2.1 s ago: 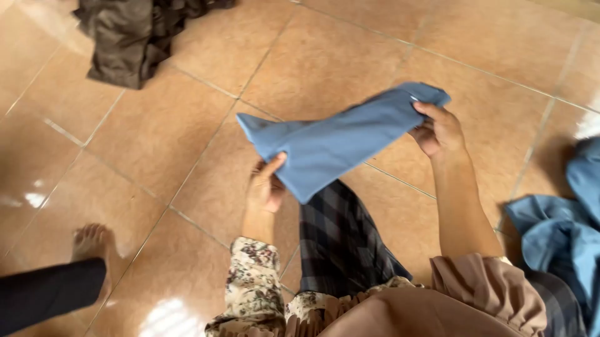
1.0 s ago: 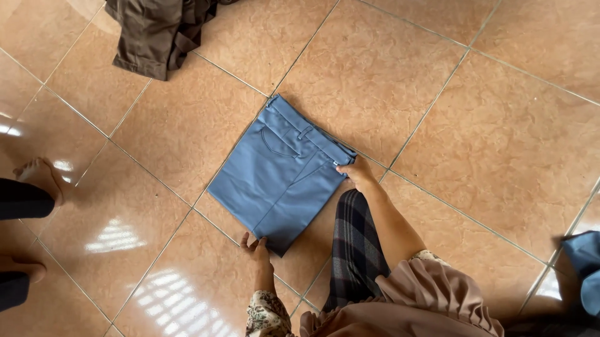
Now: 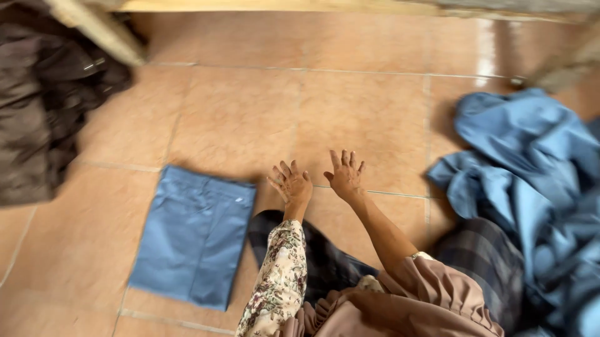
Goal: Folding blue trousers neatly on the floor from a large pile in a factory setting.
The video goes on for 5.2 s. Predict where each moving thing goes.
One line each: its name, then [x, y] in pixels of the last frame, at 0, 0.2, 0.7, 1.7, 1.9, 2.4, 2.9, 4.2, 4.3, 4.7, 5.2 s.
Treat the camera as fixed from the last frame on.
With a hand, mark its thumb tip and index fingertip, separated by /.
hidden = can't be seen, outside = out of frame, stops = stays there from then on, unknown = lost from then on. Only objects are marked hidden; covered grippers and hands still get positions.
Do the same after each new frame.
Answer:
blue trousers: hidden outside outside outside outside outside [575, 289] [440, 200] [439, 203] [358, 170] [326, 156]
left hand: [305, 173]/[293, 163] [361, 171]/[352, 158] [586, 261]/[596, 240] [500, 203]/[487, 202] [506, 206]/[496, 207] [465, 182]/[476, 188] [440, 137]/[424, 148] [318, 165]/[324, 176] [318, 163]/[323, 175] [239, 145]/[252, 144] [296, 160]/[266, 158]
right hand: [324, 175]/[333, 151] [385, 173]/[397, 152] outside [599, 241]/outside outside [486, 227]/[495, 211] [453, 216]/[462, 189] [333, 185]/[328, 172] [334, 191]/[332, 169] [358, 213]/[351, 193] [378, 191]/[376, 179]

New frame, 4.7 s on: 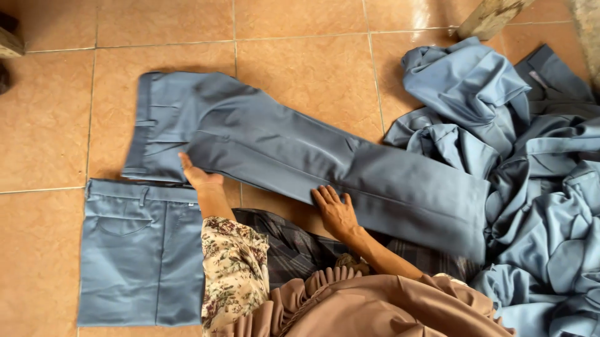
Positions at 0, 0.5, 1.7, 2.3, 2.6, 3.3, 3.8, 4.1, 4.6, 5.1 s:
blue trousers: [314, 159] [281, 149] [296, 149] [294, 148] [299, 146] [291, 143] [282, 151] [262, 152] [262, 154] [269, 153]
left hand: [176, 151]/[193, 148] [248, 160]/[213, 163] [341, 186]/[338, 166] [339, 189]/[338, 186] [339, 186]/[337, 184] [335, 195]/[333, 191] [362, 214]/[352, 189] [366, 214]/[355, 215] [365, 220]/[362, 224] [288, 194]/[277, 175]
right hand: [323, 210]/[314, 190] [341, 185]/[337, 172] [459, 157]/[470, 151] [455, 156]/[464, 159] [455, 167]/[459, 157] [456, 143]/[468, 143] [443, 115]/[447, 106] [309, 124]/[315, 123] [368, 172]/[385, 162] [380, 163]/[384, 153]

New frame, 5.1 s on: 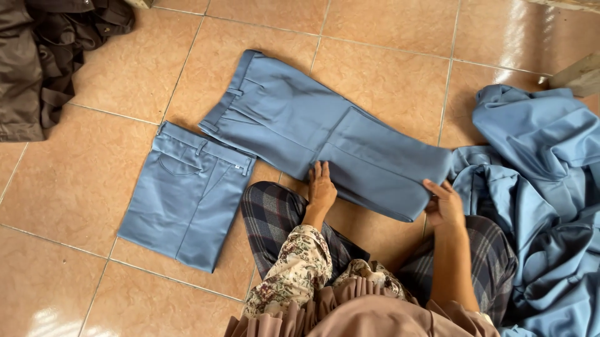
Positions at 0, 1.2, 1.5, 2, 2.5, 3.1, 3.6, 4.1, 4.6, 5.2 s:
blue trousers: [326, 139] [365, 160] [371, 160] [375, 161] [367, 164] [321, 149] [354, 164] [356, 177] [332, 167] [219, 204]
left hand: [329, 183]/[325, 164] [355, 192]/[351, 201] [317, 160]/[306, 155] [310, 170]/[304, 163] [327, 172]/[310, 173] [360, 148]/[335, 129] [356, 215]/[359, 248] [356, 200]/[340, 191] [271, 184]/[263, 176] [188, 256]/[167, 265]
right hand: [429, 182]/[436, 174] [383, 195]/[390, 181] [388, 197]/[393, 179] [395, 200]/[400, 184] [360, 220]/[382, 188] [357, 213]/[357, 202] [378, 203]/[374, 202] [407, 184]/[400, 188] [376, 136]/[374, 129] [245, 183]/[263, 168]

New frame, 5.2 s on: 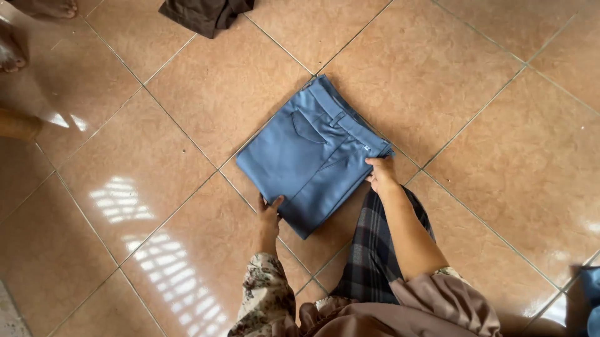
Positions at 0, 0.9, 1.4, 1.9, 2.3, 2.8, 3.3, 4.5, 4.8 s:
left hand: [284, 195]/[261, 191] [282, 201]/[256, 185] [330, 172]/[311, 154] [422, 160]/[414, 133] [489, 190]/[486, 163] outside outside outside outside
right hand: [363, 156]/[384, 149] [376, 164]/[386, 147] [346, 170]/[348, 147] [432, 166]/[450, 146] [506, 202]/[531, 189] outside outside outside outside

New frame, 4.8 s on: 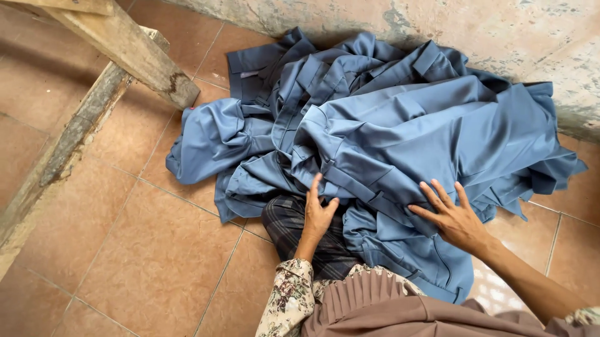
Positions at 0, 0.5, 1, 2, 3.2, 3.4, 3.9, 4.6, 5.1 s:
blue trousers: [427, 145] [417, 111] [412, 134] [406, 136] [290, 188] [270, 213] [245, 259] [233, 285] [207, 305]
left hand: [338, 201]/[319, 174] [288, 184]/[292, 180] [275, 202]/[275, 209] [271, 198]/[251, 198] outside outside outside outside outside
right hand: [443, 224]/[411, 205] [386, 47]/[394, 23] [300, 183]/[292, 151] [290, 214]/[281, 197] [217, 283]/[194, 282] [196, 327]/[170, 334] outside [255, 297]/[222, 297] [226, 278]/[202, 277]

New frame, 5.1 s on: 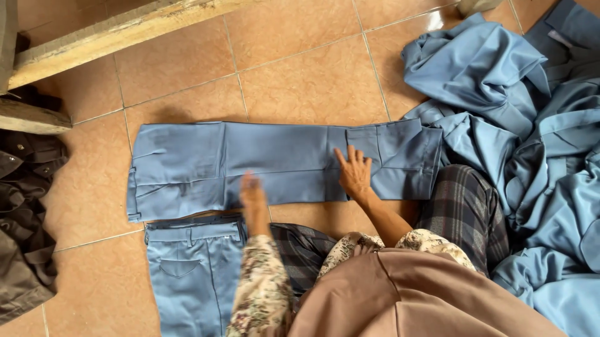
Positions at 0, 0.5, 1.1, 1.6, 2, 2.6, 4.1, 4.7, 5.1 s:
blue trousers: [286, 166] [286, 162] [292, 158] [285, 160] [275, 160] [273, 165] [269, 174] [314, 186] [314, 181]
left hand: [243, 192]/[244, 176] [330, 189]/[325, 174] [325, 193]/[327, 174] [322, 197]/[325, 175] [328, 205]/[322, 184] [317, 206]/[310, 181] [286, 208]/[278, 193] [377, 235]/[369, 219] [359, 224]/[351, 226]
right hand: [347, 168]/[336, 149] [409, 183]/[424, 164] [414, 146]/[437, 137] [428, 150]/[442, 134] [419, 152]/[428, 144] [413, 153]/[421, 147] [358, 194]/[365, 183] [344, 176]/[350, 155] [308, 210]/[308, 184]

